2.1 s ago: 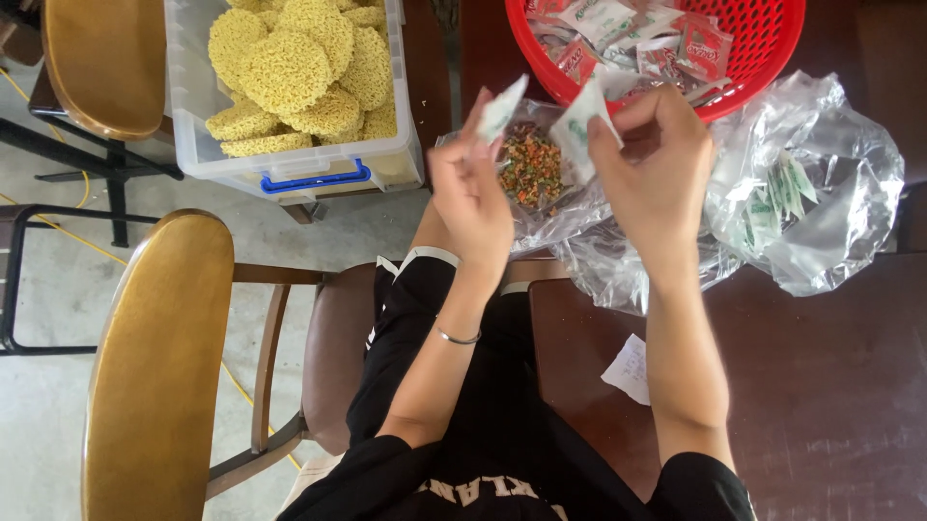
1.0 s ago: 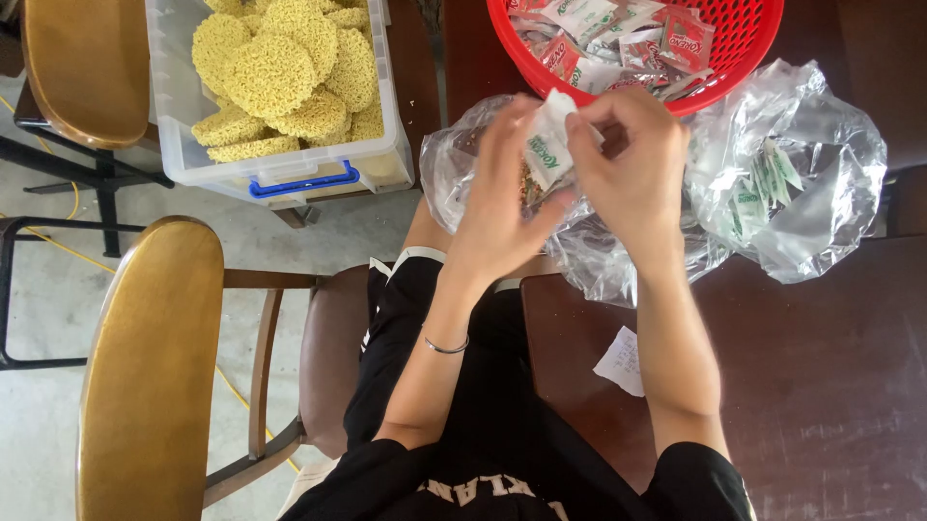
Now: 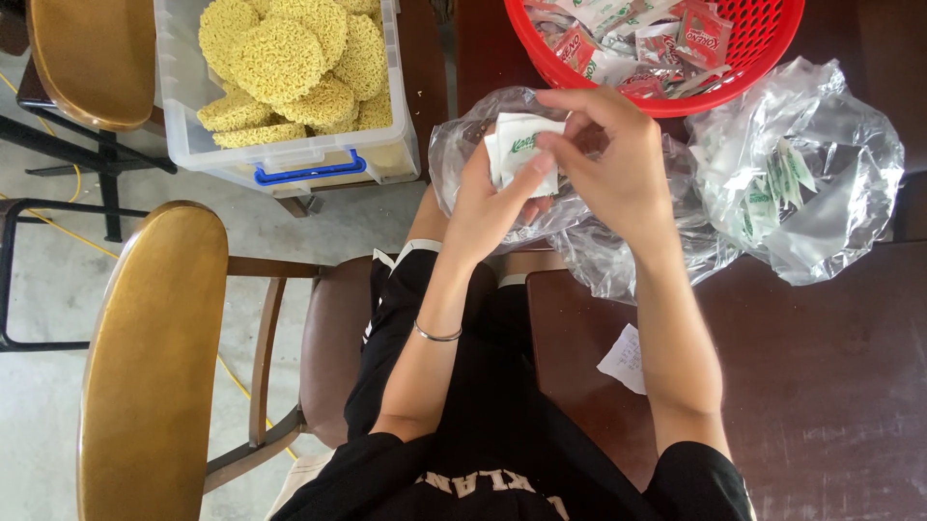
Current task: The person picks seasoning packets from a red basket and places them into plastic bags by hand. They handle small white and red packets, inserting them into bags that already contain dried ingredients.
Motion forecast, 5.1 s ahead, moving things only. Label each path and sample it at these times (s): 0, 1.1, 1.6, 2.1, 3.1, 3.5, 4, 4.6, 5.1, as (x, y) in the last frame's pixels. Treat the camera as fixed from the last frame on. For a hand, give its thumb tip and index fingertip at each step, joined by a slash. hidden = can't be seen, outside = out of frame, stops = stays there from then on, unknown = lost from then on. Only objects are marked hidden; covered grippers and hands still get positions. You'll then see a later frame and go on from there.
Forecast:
stack of white and green seasoning packets: (524, 153) (528, 155) (673, 143) (542, 135) (561, 156) (538, 152) (546, 160) (530, 143) (548, 137)
left hand: (530, 152)/(538, 138) (526, 176)/(517, 149) (438, 141)/(469, 85) (550, 185)/(513, 90) (556, 223)/(536, 114) (535, 160)/(529, 146) (545, 127)/(540, 123) (534, 106)/(520, 107) (553, 108)/(540, 113)
right hand: (546, 138)/(548, 102) (556, 149)/(558, 133) (625, 137)/(634, 125) (557, 146)/(564, 145) (576, 154)/(567, 111) (558, 148)/(557, 117) (561, 134)/(570, 130) (542, 127)/(559, 132) (543, 184)/(552, 190)

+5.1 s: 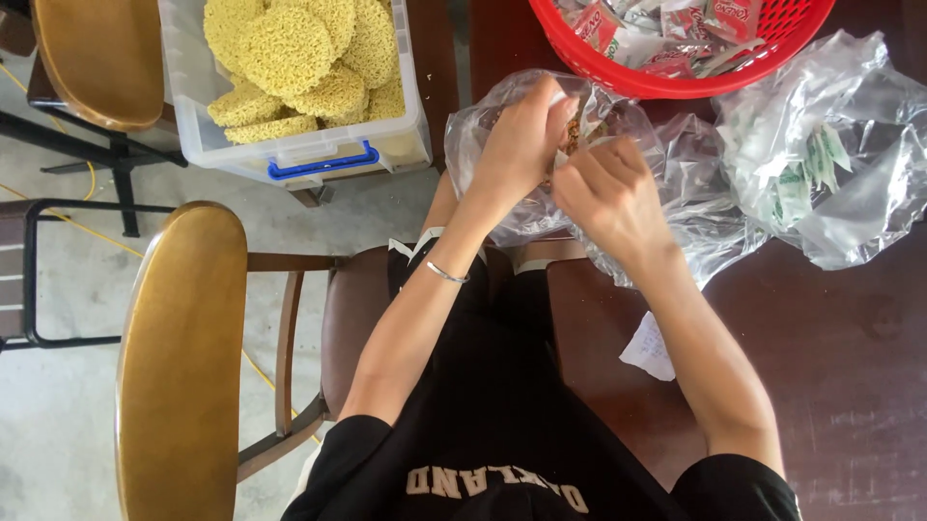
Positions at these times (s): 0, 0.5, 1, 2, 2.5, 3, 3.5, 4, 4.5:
stack of white and green seasoning packets: (568, 130) (557, 134) (542, 142) (564, 128) (558, 123) (561, 122) (575, 118) (563, 121) (558, 125)
left hand: (572, 98)/(558, 104) (558, 100)/(546, 111) (528, 101)/(513, 103) (556, 132)/(552, 104) (564, 143)/(564, 110) (566, 136)/(556, 120) (567, 136)/(566, 110) (535, 135)/(543, 128) (523, 135)/(528, 136)
right hand: (564, 180)/(574, 187) (558, 177)/(571, 187) (536, 185)/(542, 165) (585, 134)/(586, 124) (581, 137)/(574, 115) (594, 131)/(587, 111) (607, 127)/(596, 118) (594, 127)/(588, 112) (588, 126)/(587, 93)

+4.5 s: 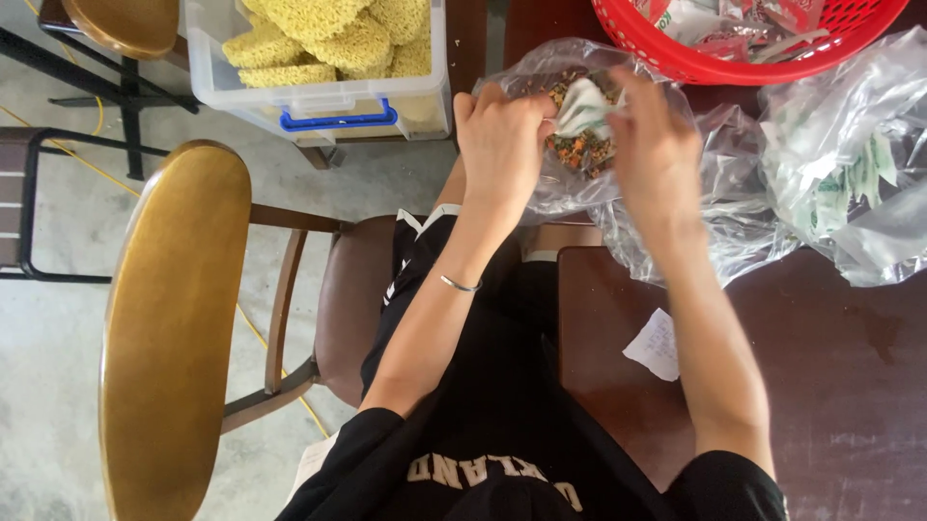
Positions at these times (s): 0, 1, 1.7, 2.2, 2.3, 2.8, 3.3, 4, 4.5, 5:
left hand: (545, 116)/(550, 117) (583, 118)/(582, 90) (576, 109)/(565, 96) (583, 113)/(578, 97) (583, 114)/(576, 100) (582, 111)/(575, 104) (567, 106)/(564, 104) (570, 103)/(574, 104) (589, 110)/(581, 68) (588, 114)/(587, 99)
right hand: (615, 113)/(620, 76) (605, 121)/(614, 73) (594, 120)/(603, 100) (623, 113)/(628, 102) (623, 114)/(626, 105) (616, 115)/(616, 110) (616, 115)/(621, 104) (621, 105)/(627, 96) (620, 103)/(627, 98) (613, 116)/(621, 108)

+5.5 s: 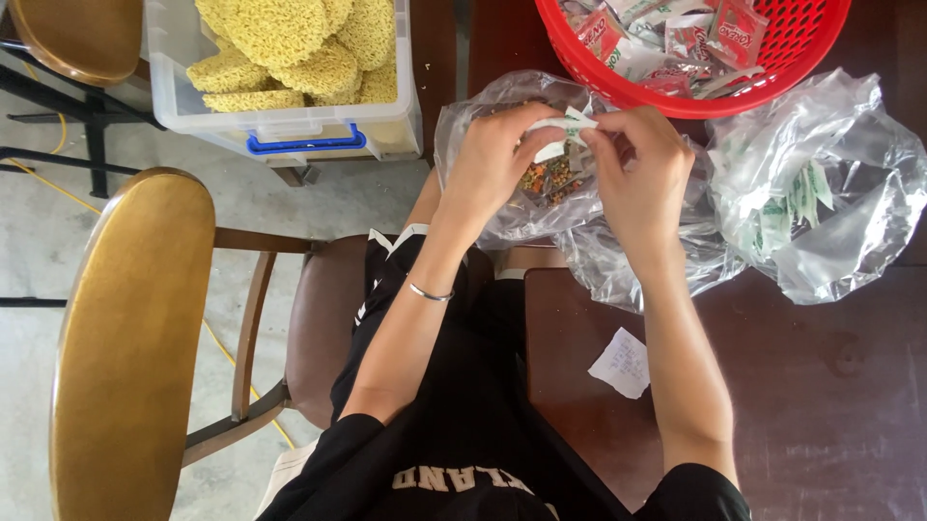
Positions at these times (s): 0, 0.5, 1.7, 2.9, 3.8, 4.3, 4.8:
stack of white and green seasoning packets: (561, 133) (555, 138) (551, 160) (558, 152) (568, 132) (554, 140) (541, 137)
left hand: (561, 138)/(562, 118) (550, 139)/(546, 119) (555, 153)/(553, 131) (558, 151)/(560, 110) (547, 135)/(548, 118) (551, 157)/(548, 122) (554, 146)/(547, 121)
right hand: (588, 132)/(602, 124) (571, 145)/(579, 116) (559, 150)/(565, 131) (569, 146)/(568, 125) (576, 146)/(585, 138) (572, 150)/(582, 138) (564, 144)/(579, 142)

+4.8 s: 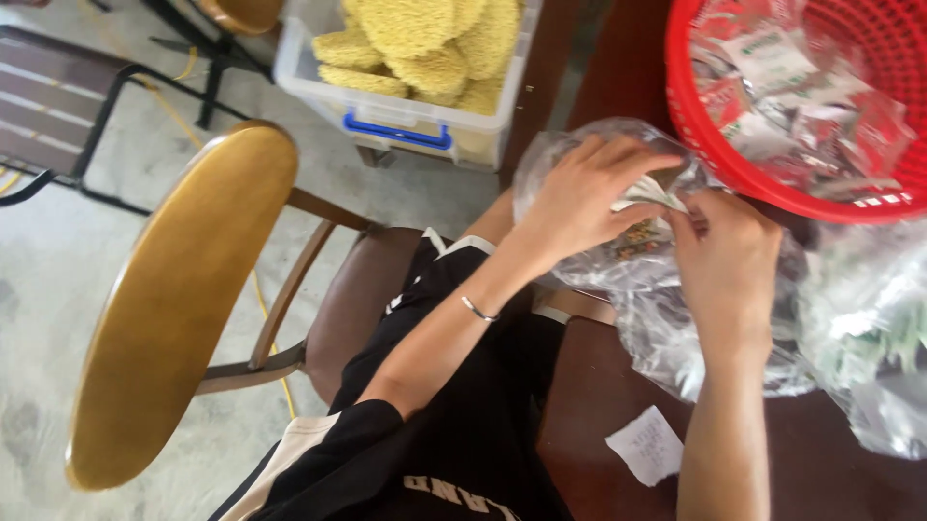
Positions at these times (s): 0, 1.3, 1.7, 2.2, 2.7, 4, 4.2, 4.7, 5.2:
white and green seasoning packet: (768, 61) (768, 61) (768, 61) (768, 61) (768, 61) (768, 61) (768, 61) (747, 118) (725, 178)
left hand: (659, 209)/(659, 182) (637, 203)/(646, 175) (639, 191)/(651, 169) (638, 200)/(637, 183) (642, 189)/(642, 177) (658, 175)/(672, 143) (692, 131)/(703, 112) (758, 74)/(758, 81) (738, 155)/(742, 149)
right hand: (670, 210)/(687, 213) (668, 206)/(691, 209) (667, 202)/(690, 214) (661, 209)/(686, 214) (663, 211)/(682, 189) (922, 309)/(916, 306) outside (866, 158)/(882, 116) (751, 174)/(784, 147)

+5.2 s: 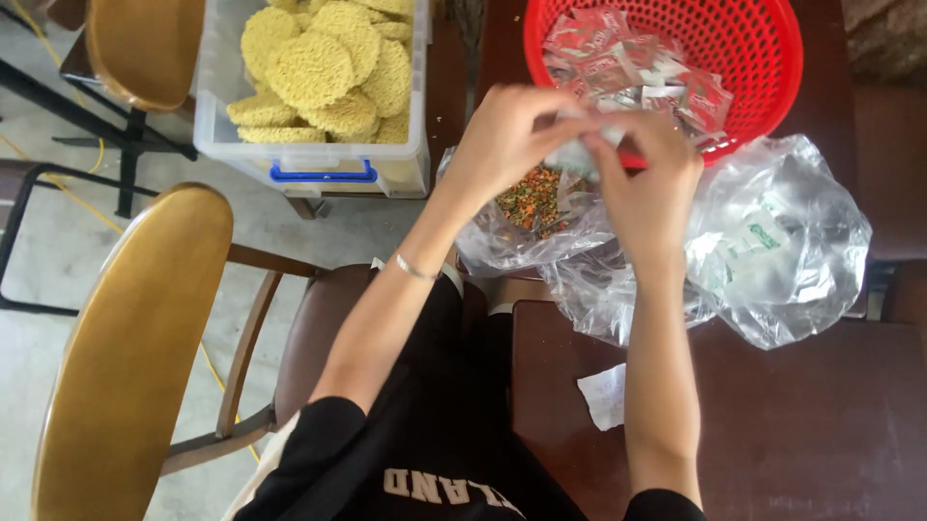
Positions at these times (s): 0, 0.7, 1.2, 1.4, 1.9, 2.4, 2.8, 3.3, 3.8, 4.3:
white and green seasoning packet: (582, 145) (545, 206) (528, 196) (533, 199) (544, 206) (533, 189) (528, 186) (538, 171) (530, 177) (530, 177)
left hand: (586, 125)/(589, 120) (542, 174)/(535, 182) (524, 186)/(516, 194) (527, 199)/(521, 208) (531, 207)/(524, 216) (525, 197)/(513, 216) (509, 174)/(504, 195) (530, 195)/(521, 185) (529, 181)/(528, 189) (530, 181)/(517, 202)
right hand: (595, 136)/(609, 110) (556, 179)/(564, 177) (538, 170)/(536, 170) (543, 163)/(543, 161) (552, 160)/(560, 156) (542, 189)/(547, 166) (543, 181)/(546, 173) (546, 177)/(555, 172) (548, 181)/(558, 175) (545, 184)/(554, 185)

